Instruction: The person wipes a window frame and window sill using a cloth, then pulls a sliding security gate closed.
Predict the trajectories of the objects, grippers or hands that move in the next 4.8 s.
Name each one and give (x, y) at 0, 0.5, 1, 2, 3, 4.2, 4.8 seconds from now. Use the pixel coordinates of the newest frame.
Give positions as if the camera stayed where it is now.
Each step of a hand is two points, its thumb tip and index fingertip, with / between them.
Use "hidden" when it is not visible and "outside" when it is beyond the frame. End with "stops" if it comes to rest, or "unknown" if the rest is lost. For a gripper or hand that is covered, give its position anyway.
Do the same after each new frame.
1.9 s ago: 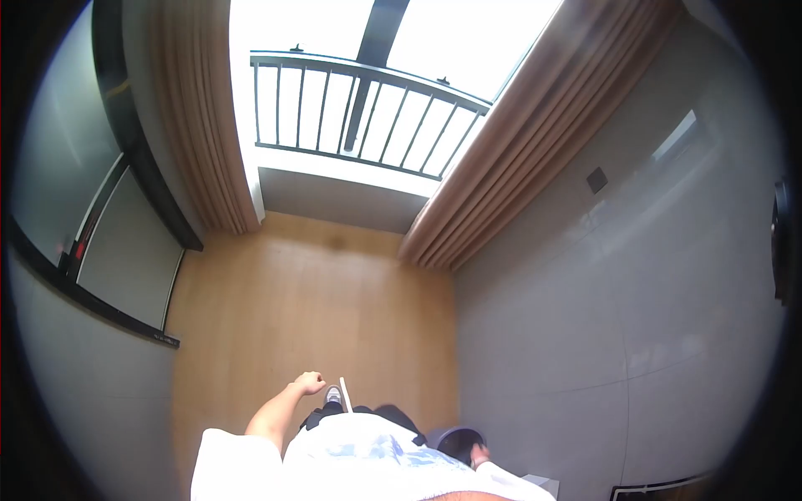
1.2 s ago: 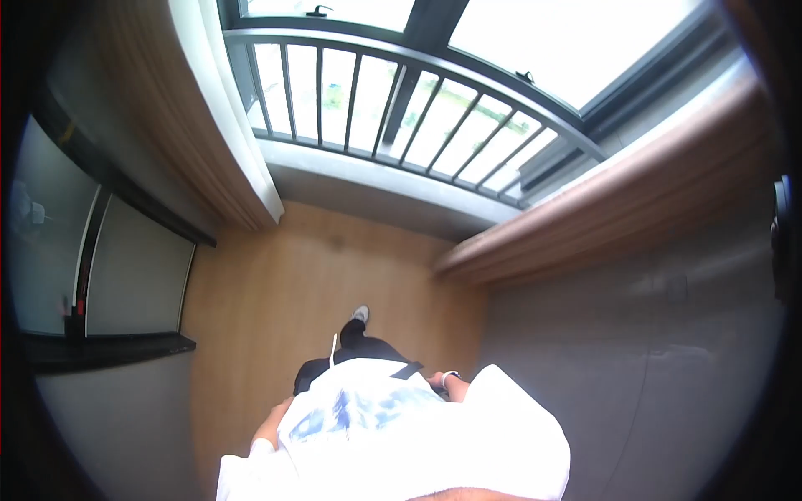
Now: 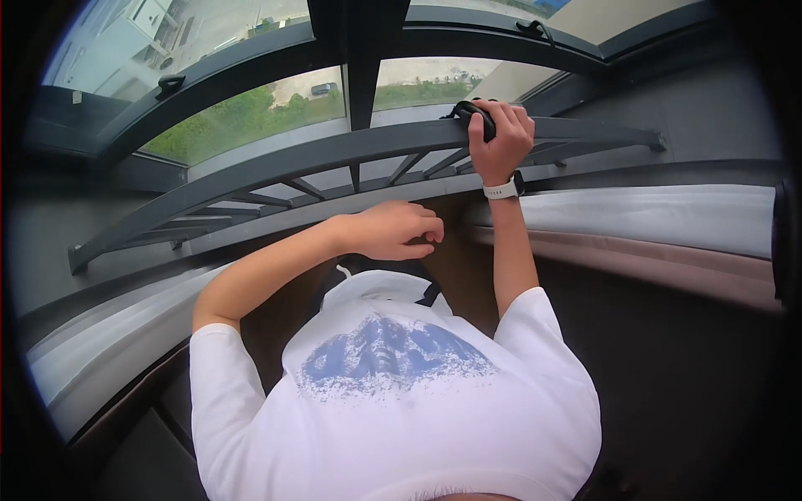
black and yellow cleaning cloth: (477, 119) (506, 123) (528, 123) (506, 130) (473, 132) (213, 181) (301, 156)
left hand: (426, 250)/(429, 241) (396, 245)/(403, 237) (392, 242)/(402, 228) (400, 241)/(402, 235) (391, 229)/(389, 221) (210, 170)/(227, 176) (195, 239)/(223, 212)
right hand: (470, 114)/(477, 104) (503, 123)/(508, 106) (536, 123)/(531, 110) (528, 124)/(522, 98) (479, 130)/(475, 105) (210, 189)/(206, 164) (303, 149)/(304, 137)

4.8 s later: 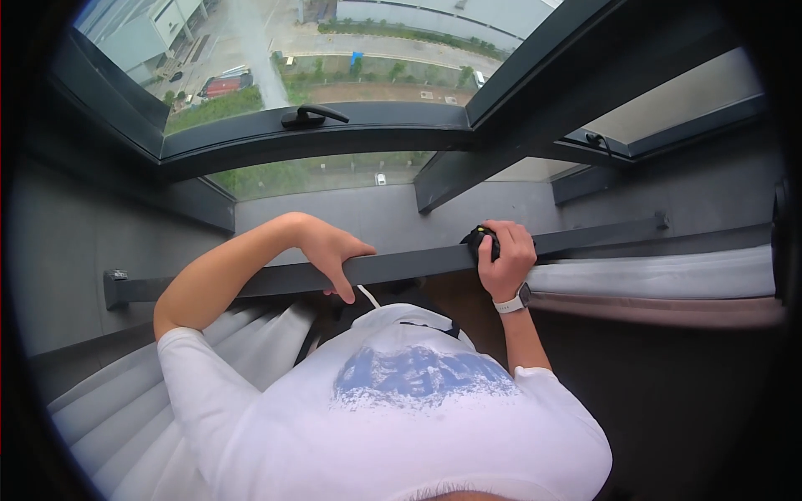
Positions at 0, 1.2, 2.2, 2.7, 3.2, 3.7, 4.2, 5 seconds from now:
black and yellow cleaning cloth: (482, 243) (485, 237) (460, 244) (498, 245) (428, 251) (525, 236) (508, 241) (537, 237)
left hand: (351, 305)/(364, 275) (341, 295)/(352, 265) (343, 292)/(366, 258) (342, 293)/(362, 255) (344, 294)/(363, 256) (341, 291)/(365, 249) stops
right hand: (486, 237)/(486, 226) (490, 233)/(493, 219) (464, 241)/(466, 229) (491, 251)/(498, 235) (423, 266)/(416, 249) (519, 237)/(517, 226) (501, 230)/(503, 232) (534, 220)/(530, 221)

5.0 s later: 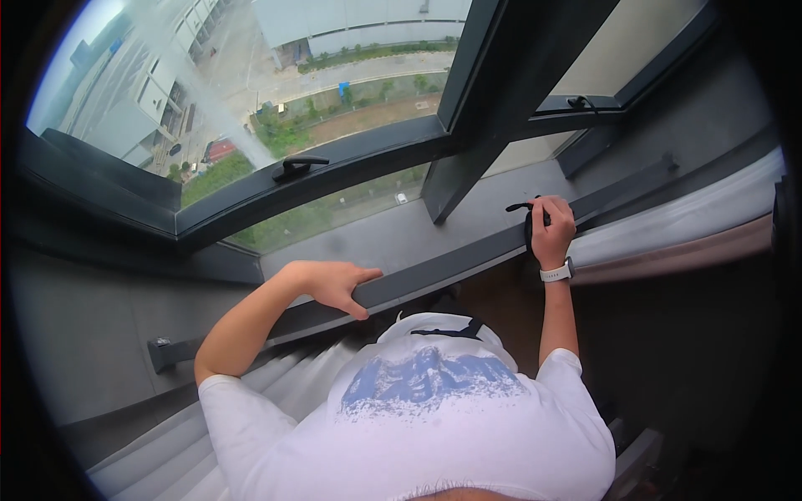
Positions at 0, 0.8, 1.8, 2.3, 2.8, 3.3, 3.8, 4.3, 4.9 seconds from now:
black and yellow cleaning cloth: (535, 219) (523, 218) (519, 217) (450, 249) (461, 251) (550, 216) (411, 267) (509, 232) (538, 220)
right hand: (527, 204)/(525, 206) (518, 195)/(520, 200) (511, 211)/(514, 209) (447, 253)/(446, 241) (452, 256)/(457, 243) (540, 214)/(543, 211) (408, 269)/(413, 264) (502, 230)/(505, 232) (531, 221)/(530, 224)

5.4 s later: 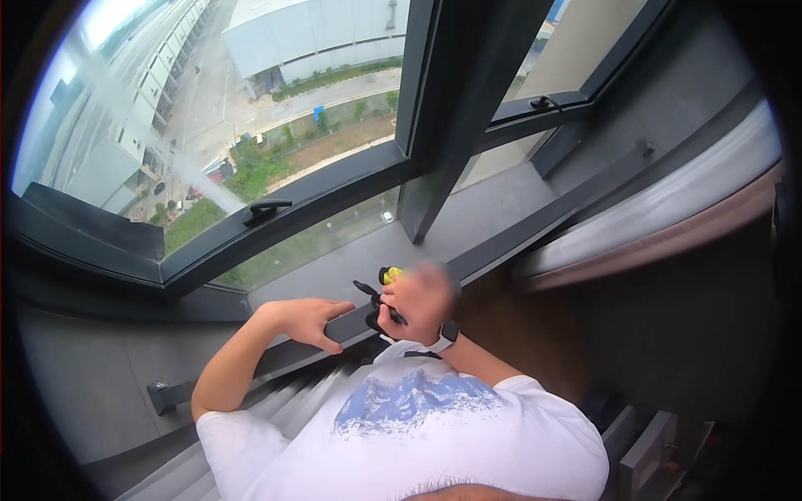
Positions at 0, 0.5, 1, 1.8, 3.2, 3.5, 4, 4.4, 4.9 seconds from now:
black and yellow cleaning cloth: (385, 298) (503, 237) (387, 294) (403, 293) (393, 294) (472, 253) (385, 301) (500, 238) (398, 295)
left hand: (340, 352)/(352, 312) (341, 348)/(352, 306) (335, 356)/(345, 309) (345, 354)/(359, 317) (340, 358)/(355, 323) (341, 352)/(351, 311) (343, 353)/(355, 309) (339, 350)/(351, 307) (341, 346)/(336, 313)
right hand: (391, 299)/(392, 298) (503, 234)/(504, 235) (392, 296)/(393, 282) (405, 295)/(400, 284) (393, 293)/(394, 286) (470, 243)/(473, 240) (391, 293)/(394, 285) (499, 230)/(498, 227) (400, 298)/(408, 283)

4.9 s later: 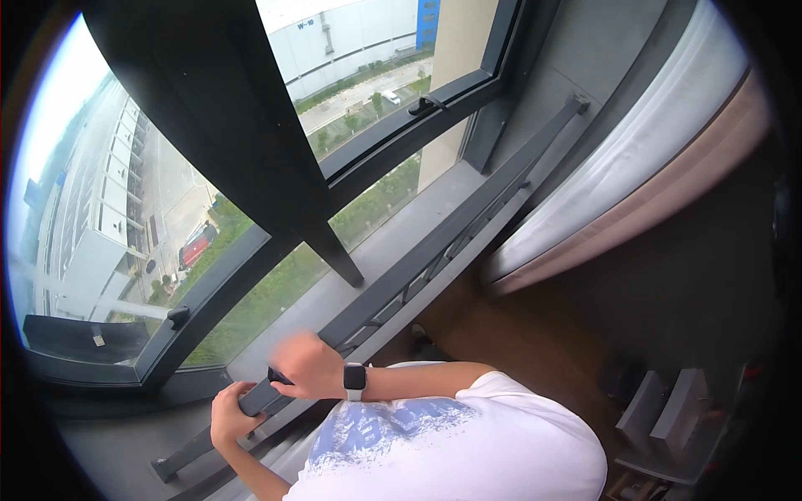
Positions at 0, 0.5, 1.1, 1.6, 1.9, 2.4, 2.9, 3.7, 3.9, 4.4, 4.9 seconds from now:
black and yellow cleaning cloth: (279, 374) (476, 181) (439, 221) (518, 145) (480, 183) (456, 179) (432, 176) (319, 317) (271, 375) (374, 286) (313, 331)
left hand: (263, 417)/(254, 390) (249, 412)/(234, 397) (241, 414)/(229, 404) (240, 412)/(228, 401) (254, 412)/(234, 392) (256, 386)/(231, 370) (232, 337)/(218, 355) (264, 373)/(255, 387) (252, 392)/(249, 391) (214, 412)/(217, 414) outside
right hand: (283, 376)/(286, 362) (472, 184)/(474, 175) (441, 217)/(442, 208) (515, 134)/(515, 137) (478, 167)/(483, 169) (469, 157)/(475, 155) (425, 168)/(434, 171) (313, 313)/(328, 306) (270, 371)/(275, 362) (356, 280)/(366, 271) (298, 324)/(311, 312)

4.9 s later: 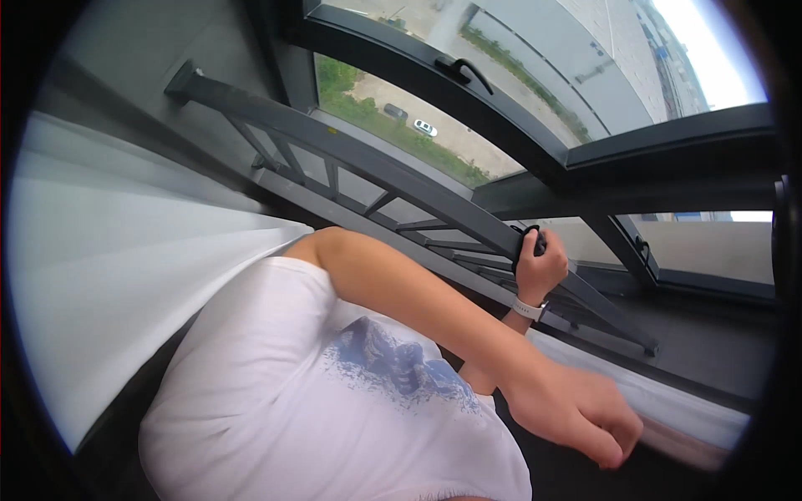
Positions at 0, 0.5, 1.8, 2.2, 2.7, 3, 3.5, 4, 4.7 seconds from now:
black and yellow cleaning cloth: (529, 245) (533, 250) (488, 221) (555, 268) (480, 221) (573, 284) (485, 222) (563, 275) (579, 292)
left hand: (585, 463)/(582, 456) outside (451, 191)/(447, 189) (450, 201)/(447, 192) (448, 197)/(451, 190) stops
right hand: (538, 234)/(543, 239) (533, 230)/(537, 238) (498, 224)/(501, 211) (552, 264)/(555, 261) (489, 226)/(497, 226) (572, 273)/(576, 274) (492, 219)/(500, 223) (568, 266)/(569, 269) (581, 281)/(584, 279)

